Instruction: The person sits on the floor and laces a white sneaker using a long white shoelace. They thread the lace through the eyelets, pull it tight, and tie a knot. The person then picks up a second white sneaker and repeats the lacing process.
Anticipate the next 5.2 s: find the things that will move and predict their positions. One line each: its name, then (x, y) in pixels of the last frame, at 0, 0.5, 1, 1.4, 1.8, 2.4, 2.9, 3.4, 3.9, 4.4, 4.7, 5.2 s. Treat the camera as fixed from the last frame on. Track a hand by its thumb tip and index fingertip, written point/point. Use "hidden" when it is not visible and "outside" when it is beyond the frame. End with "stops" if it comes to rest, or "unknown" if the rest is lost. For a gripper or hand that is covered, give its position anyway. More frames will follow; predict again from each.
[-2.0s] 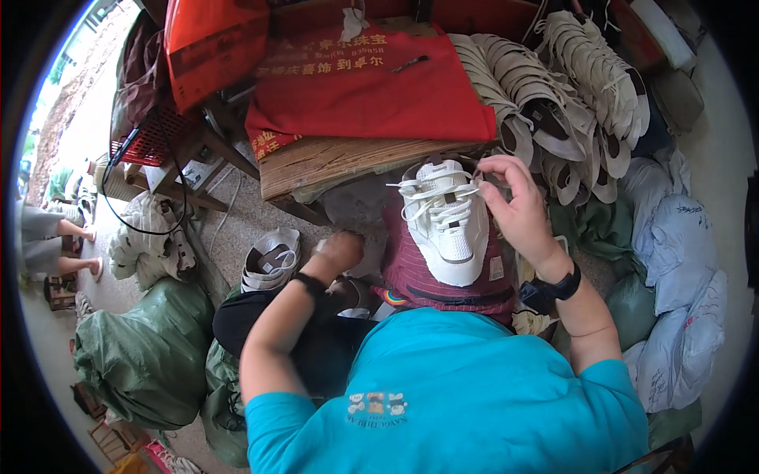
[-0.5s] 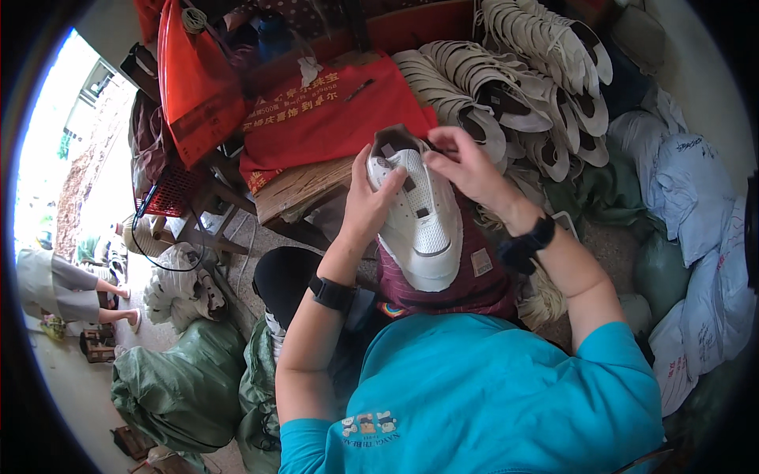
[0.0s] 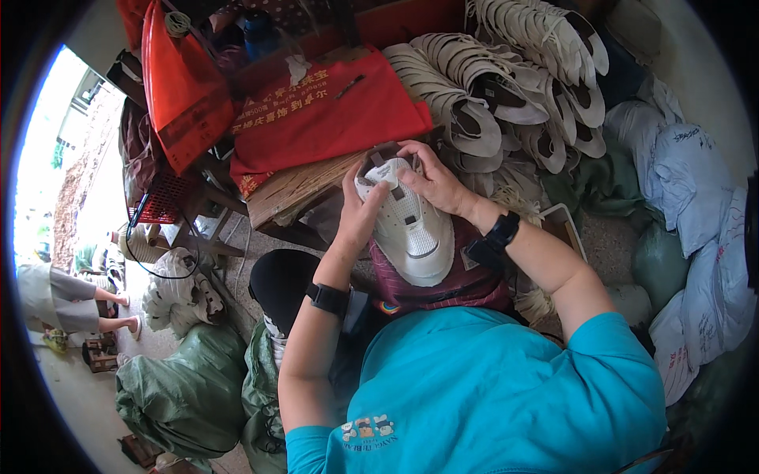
white sneaker upper: (409, 220) (402, 229) (390, 222) (386, 225) (395, 219) (372, 214) (372, 214) (386, 211) (394, 214) stops
long white shoelace: hidden hidden hidden hidden hidden (447, 204) (415, 225) (407, 244) (404, 222) (411, 212) stops
left hand: (381, 184)/(360, 165) (369, 189)/(354, 181) (343, 195)/(342, 191) (332, 199)/(335, 197) (351, 204)/(336, 189) (413, 243)/(420, 241) (398, 249)/(411, 254) (404, 248)/(407, 261) (401, 231)/(397, 231) (400, 235)/(394, 217) (400, 237)/(395, 219) (402, 237)/(393, 223)
right hand: (400, 174)/(403, 153) (392, 177)/(396, 162) (515, 202)/(516, 207) (522, 236)/(525, 238) (534, 218)/(532, 222) (492, 172)/(486, 175) (452, 188)/(435, 184) (415, 236)/(404, 230) (418, 218)/(415, 214) (418, 214)/(421, 206) (415, 213)/(418, 208) (406, 220)/(411, 218)

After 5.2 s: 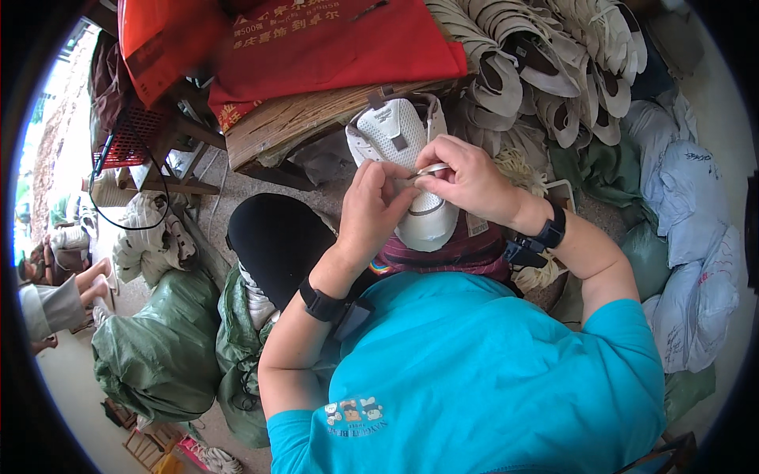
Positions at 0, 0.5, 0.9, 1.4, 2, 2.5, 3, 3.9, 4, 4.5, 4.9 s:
long white shoelace: (425, 171) (424, 173) (352, 171) (364, 182) (330, 205) (383, 181) (462, 173) (419, 167) (420, 167) (407, 172) (419, 168)
left hand: (412, 192)/(404, 175) (406, 189)/(399, 178) (244, 173)/(241, 178) (202, 188)/(210, 198) (166, 278)/(165, 278) (269, 181)/(277, 168) (387, 180)/(388, 180) (388, 183)/(383, 172) (387, 184)/(384, 171) (383, 188)/(384, 167) (390, 170)/(380, 168)
right hand: (423, 175)/(428, 173) (421, 181)/(420, 174) (423, 118)/(423, 106) (405, 123)/(403, 92) (444, 192)/(452, 177) (491, 181)/(492, 174) (589, 173)/(587, 164) (441, 163)/(442, 167) (439, 164)/(442, 168) (433, 172)/(435, 164) (446, 167)/(427, 141)

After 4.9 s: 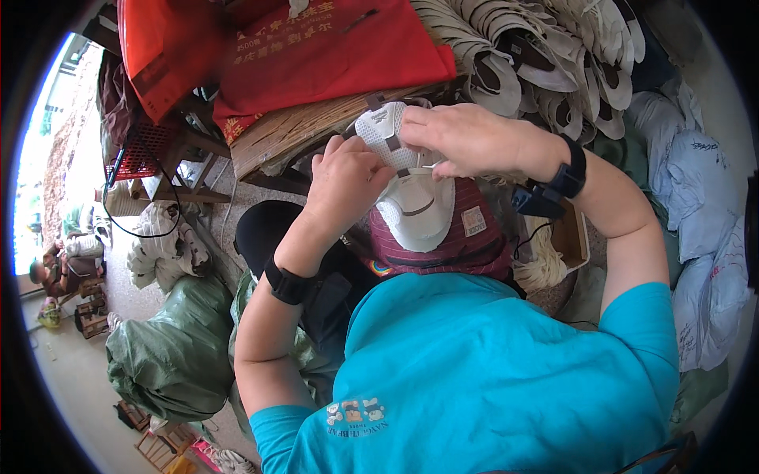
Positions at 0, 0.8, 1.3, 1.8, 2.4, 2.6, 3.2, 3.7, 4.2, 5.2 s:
long white shoelace: (414, 171) (419, 166) (412, 157) (397, 142) (421, 129) (414, 129) (388, 164) (385, 167) (388, 172) (377, 167)
left hand: (386, 175)/(377, 173) (403, 148)/(399, 146) (396, 143)/(395, 140) (390, 143)/(385, 136) (413, 187)/(436, 168) (381, 216)/(422, 213) (381, 188)/(375, 195) (368, 188)/(370, 194) (359, 196)/(356, 203) (366, 202)/(363, 208)
right hand: (440, 169)/(420, 144) (436, 173)/(434, 151) (416, 143)/(423, 145) (400, 146)/(395, 142) unknown

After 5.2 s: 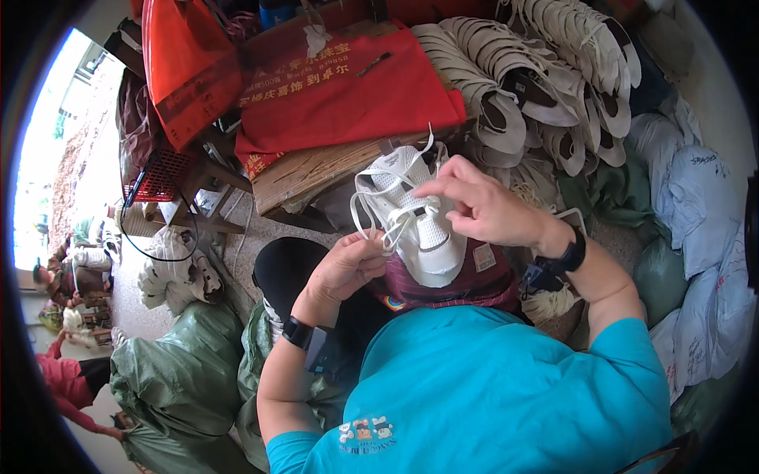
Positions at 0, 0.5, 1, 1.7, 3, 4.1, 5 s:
long white shoelace: (395, 207) (400, 209) (399, 210) (379, 169) (343, 188) (418, 204) (414, 208)
left hand: (384, 240)/(380, 245) (384, 239)/(380, 243) (363, 224)/(371, 233) (236, 39)/(236, 93) (151, 158)/(169, 191) (183, 271)/(190, 261) (387, 217)/(399, 235)
right hand: (454, 212)/(433, 197) (454, 219)/(460, 206) (451, 203)/(465, 203) (448, 252)/(438, 246) (440, 193)/(439, 184) (601, 172)/(597, 175) (441, 198)/(447, 194)

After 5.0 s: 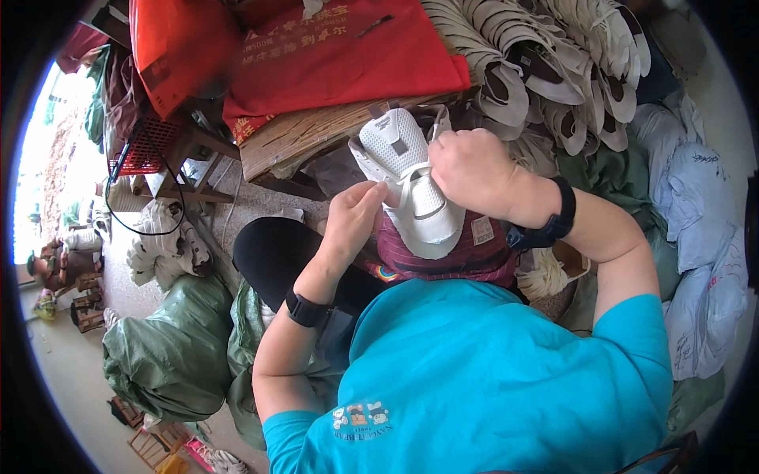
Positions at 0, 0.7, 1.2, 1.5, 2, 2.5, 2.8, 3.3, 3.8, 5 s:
long white shoelace: (409, 175) (411, 173) (413, 171) (433, 170) (381, 202) (358, 178) (366, 116) (410, 159) (415, 162) (380, 184)
left hand: (380, 184)/(393, 204) (376, 185)/(378, 164) (393, 164)/(385, 169) (423, 150)/(423, 157) (216, 55)/(286, 55) (90, 141)/(123, 155) (152, 129)/(172, 105) (190, 174)/(196, 167) (226, 164)/(228, 144) (205, 186)/(213, 169)
right hand: (438, 166)/(445, 162) (450, 159)/(438, 142) (424, 154)/(439, 147) (413, 122)/(420, 132) (353, 153)/(341, 141) (358, 81)/(338, 102) (399, 59)/(385, 69) (536, 48)/(528, 60) (589, 47)/(589, 58) (428, 167)/(433, 159)

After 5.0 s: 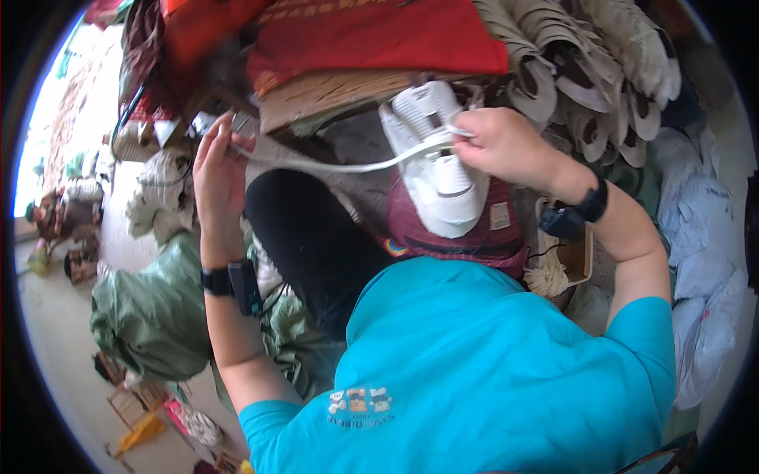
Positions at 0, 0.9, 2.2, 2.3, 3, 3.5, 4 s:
white sneaker upper: (435, 160) (441, 158) (441, 158) (441, 158) (448, 155) stops
long white shoelace: (409, 153) (434, 138) (444, 141) stops
left hand: (222, 129)/(232, 114) (274, 169)/(282, 149) (400, 144)/(389, 146) (404, 144)/(393, 145) (411, 141)/(403, 135) (421, 112)/(420, 123) (395, 79)/(413, 88)
right hand: (461, 144)/(466, 138) (544, 98)/(531, 105) (483, 136)/(486, 147) (481, 135)/(489, 143) (478, 130)/(473, 114) (480, 135)/(487, 126) (461, 100)/(458, 93)

